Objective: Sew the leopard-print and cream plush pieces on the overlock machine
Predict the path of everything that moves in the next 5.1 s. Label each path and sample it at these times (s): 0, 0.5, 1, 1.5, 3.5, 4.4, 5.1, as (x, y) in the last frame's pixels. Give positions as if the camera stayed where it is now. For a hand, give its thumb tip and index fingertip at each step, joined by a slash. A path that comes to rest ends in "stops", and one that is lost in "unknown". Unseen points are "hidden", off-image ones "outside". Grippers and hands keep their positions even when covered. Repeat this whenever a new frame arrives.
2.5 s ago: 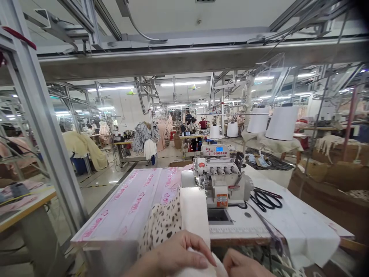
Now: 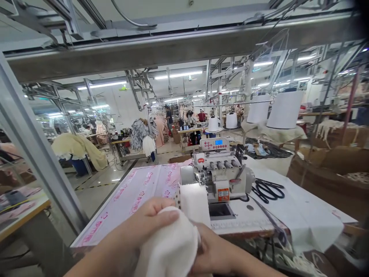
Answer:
leopard-print plush piece with cream band and ears: (189, 202) (189, 202) (189, 202) (193, 228) hidden hidden hidden
cream plush piece: (168, 246) (163, 220) (170, 236) (173, 222) (185, 226) (181, 221) (185, 220)
left hand: (176, 214)/(168, 225) (142, 172)/(141, 178) (191, 191)/(191, 187) (192, 171)/(189, 174) (200, 185)/(198, 187) (209, 195)/(207, 185) (202, 189)/(204, 187)
right hand: outside/(169, 234) (212, 228)/(213, 229) (195, 192)/(197, 190) (199, 237)/(198, 242) (205, 237)/(203, 243) (206, 235)/(205, 240) (212, 228)/(213, 238)

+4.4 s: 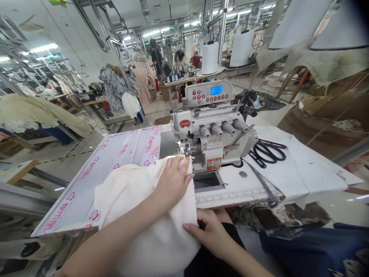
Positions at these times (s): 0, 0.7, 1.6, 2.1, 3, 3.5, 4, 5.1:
leopard-print plush piece with cream band and ears: hidden hidden (180, 253) (168, 245) (151, 234) (146, 233) (152, 232) outside
cream plush piece: (150, 215) (154, 216) (155, 208) (154, 194) (136, 171) (140, 184) (143, 183) (144, 235)
left hand: (192, 173)/(190, 159) (182, 169)/(186, 164) (173, 149)/(175, 153) (164, 137)/(168, 136) (138, 186)/(138, 172) (111, 191)/(108, 178) (100, 206)/(107, 194) outside
right hand: (185, 226)/(184, 229) (192, 219)/(193, 227) (192, 199)/(205, 208) (185, 185)/(189, 189) (185, 257)/(183, 235) (166, 276)/(162, 264) outside outside

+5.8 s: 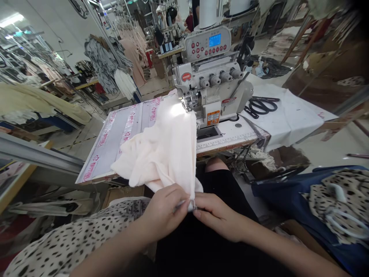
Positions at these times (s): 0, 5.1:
leopard-print plush piece with cream band and ears: (195, 192) (167, 144)
cream plush piece: (161, 152) (153, 119)
left hand: (186, 202)/(189, 205) (161, 153)/(159, 141)
right hand: (194, 210)/(193, 220) (171, 144)/(168, 142)

